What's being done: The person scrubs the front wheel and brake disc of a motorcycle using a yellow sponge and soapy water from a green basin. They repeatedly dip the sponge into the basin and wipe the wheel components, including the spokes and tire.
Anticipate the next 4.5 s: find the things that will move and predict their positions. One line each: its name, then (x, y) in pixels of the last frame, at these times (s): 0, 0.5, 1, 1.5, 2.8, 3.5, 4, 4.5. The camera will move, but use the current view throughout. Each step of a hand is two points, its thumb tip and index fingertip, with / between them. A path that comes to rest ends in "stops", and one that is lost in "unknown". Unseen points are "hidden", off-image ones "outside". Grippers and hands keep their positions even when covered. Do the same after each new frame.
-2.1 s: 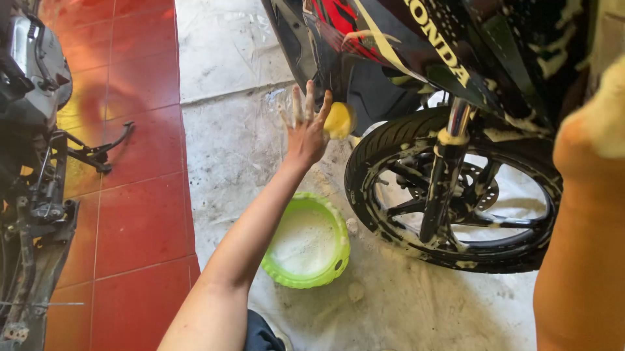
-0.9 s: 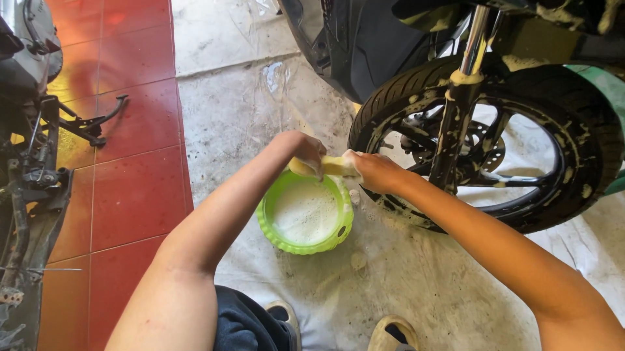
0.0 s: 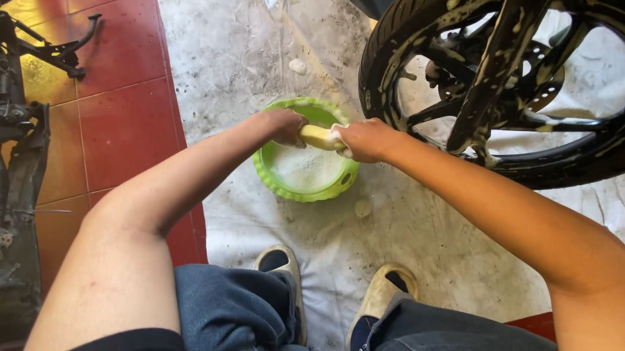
yellow sponge: (319, 137) (326, 140) (316, 163) (305, 172) (338, 146) (332, 138) stops
left hand: (305, 151)/(300, 140) (298, 147)/(293, 146) (304, 170)/(299, 149) (295, 175)/(295, 168) (320, 148)/(327, 144) (310, 146)/(318, 137) (311, 145)/(317, 130) (318, 147)/(317, 142)
right hand: (345, 154)/(339, 140) (363, 164)/(360, 138) (367, 164)/(366, 148) (356, 162)/(356, 148) (344, 164)/(340, 139) (353, 139)/(349, 138) (359, 133)/(343, 124) (357, 131)/(338, 123)

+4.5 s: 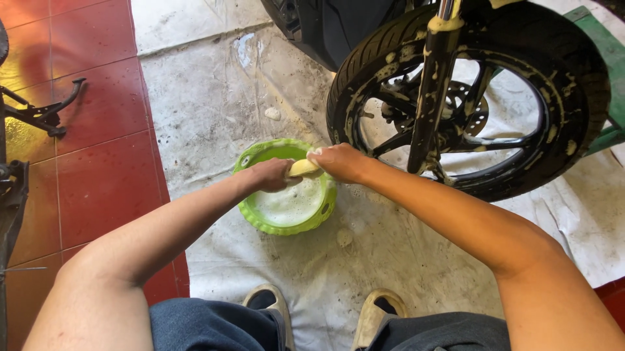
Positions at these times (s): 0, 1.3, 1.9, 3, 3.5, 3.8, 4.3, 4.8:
yellow sponge: (304, 168) (496, 80) (498, 62) (465, 58) (421, 153) (465, 84) (446, 134) (432, 154)
left hand: (294, 180)/(294, 175) (454, 40)/(440, 20) (456, 49)/(453, 28) (417, 123)/(429, 102) (434, 72)/(416, 38) (431, 71)/(415, 42) (419, 78)/(415, 34) (422, 127)/(411, 101)
right hand: (329, 164)/(312, 157) (494, 95)/(516, 59) (493, 77)/(525, 34) (460, 67)/(480, 37) (421, 167)/(422, 147) (465, 95)/(479, 67) (449, 121)/(441, 117) (431, 117)/(418, 110)

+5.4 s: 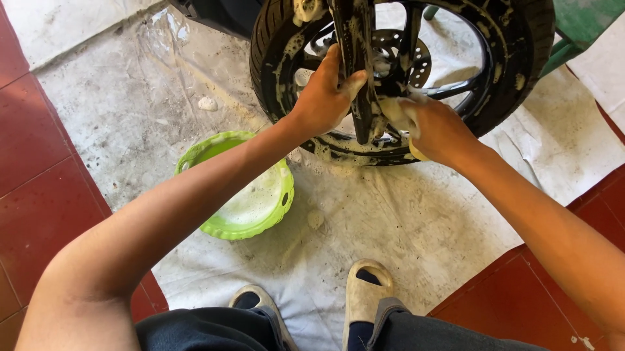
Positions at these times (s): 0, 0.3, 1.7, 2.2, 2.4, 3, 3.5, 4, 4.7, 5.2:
yellow sponge: (402, 121) (381, 155) (388, 126) (368, 172) (383, 162) (422, 94) (409, 165) (354, 157) (356, 178) (363, 168)
left hand: (364, 74)/(333, 42) (353, 75)/(346, 43) (313, 117)/(318, 124) (329, 131)/(350, 102) (338, 140)/(365, 110) (344, 174)/(368, 160) (366, 120)/(351, 78) (360, 94)/(357, 82) (362, 91)/(361, 68) (363, 87)/(364, 65)
right hand: (413, 122)/(401, 120) (370, 147)/(366, 128) (359, 139)/(353, 134) (380, 181)/(364, 164) (395, 170)/(380, 152) (422, 96)/(429, 62) (407, 163)/(401, 151) (372, 120)/(347, 119) (356, 170)/(356, 154) (370, 151)/(358, 150)

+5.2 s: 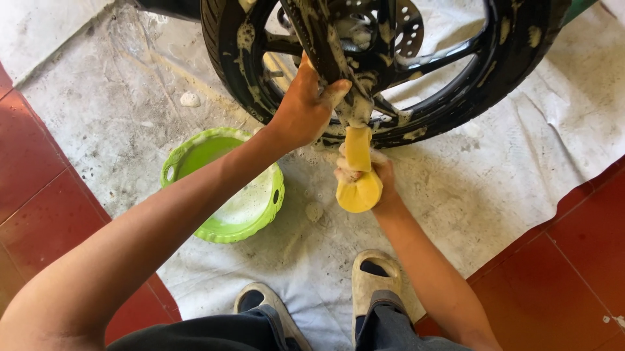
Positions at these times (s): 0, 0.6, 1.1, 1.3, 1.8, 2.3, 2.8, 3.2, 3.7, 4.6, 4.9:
yellow sponge: (358, 171) (359, 169) (362, 169) (368, 178) (359, 176) (347, 177) (449, 110) (420, 126) (388, 143) (338, 149) (286, 119)
left hand: (345, 82)/(342, 55) (346, 80)/(340, 59) (349, 85)/(344, 60) (343, 89)/(341, 65) (345, 88)/(337, 72) (336, 87)/(336, 63) (343, 85)/(341, 51) (343, 88)/(340, 56) (342, 84)/(334, 58) (334, 101)/(343, 81) (341, 96)/(345, 79)
right hand: (365, 151)/(351, 151) (365, 155)/(346, 151) (361, 155)/(354, 128) (366, 164)/(362, 147) (357, 154)/(357, 145) (348, 160)/(347, 135) (444, 119)/(472, 105) (410, 130)/(432, 107) (386, 152)/(395, 132) (336, 154)/(339, 143) (319, 152)/(326, 150)

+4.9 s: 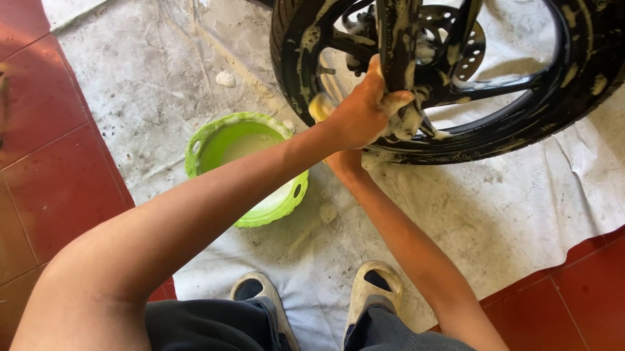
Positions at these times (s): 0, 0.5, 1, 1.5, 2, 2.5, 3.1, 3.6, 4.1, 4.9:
yellow sponge: (321, 108) (402, 117) (505, 129) outside (508, 110) (399, 160) (456, 115) (438, 100) (414, 118) (426, 106)
left hand: (400, 93)/(409, 78) (401, 94)/(405, 84) (404, 87)/(387, 54) (406, 84)/(403, 69) (406, 83)/(404, 70) (401, 83)/(378, 45) (401, 88)/(384, 42) (376, 95)/(406, 33) (389, 86)/(403, 75) (380, 90)/(393, 76)
right hand: (346, 147)/(354, 147) (357, 153)/(363, 141) (501, 130)/(534, 124) outside (503, 102)/(525, 101) (403, 160)/(411, 153) (458, 124)/(457, 98) (436, 111)/(425, 95) (404, 122)/(434, 101) (418, 122)/(439, 85)

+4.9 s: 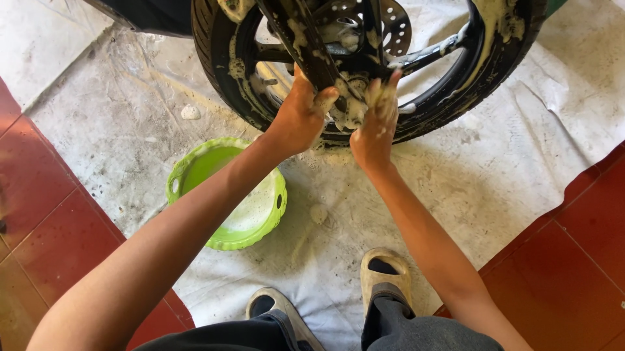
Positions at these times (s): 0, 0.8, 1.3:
yellow sponge: (376, 100) (334, 177) (299, 135)
left hand: (319, 100)/(326, 84) (342, 181)/(338, 174) (296, 133)/(303, 121)
right hand: (377, 116)/(379, 79) (334, 159)/(342, 151) (303, 73)/outside

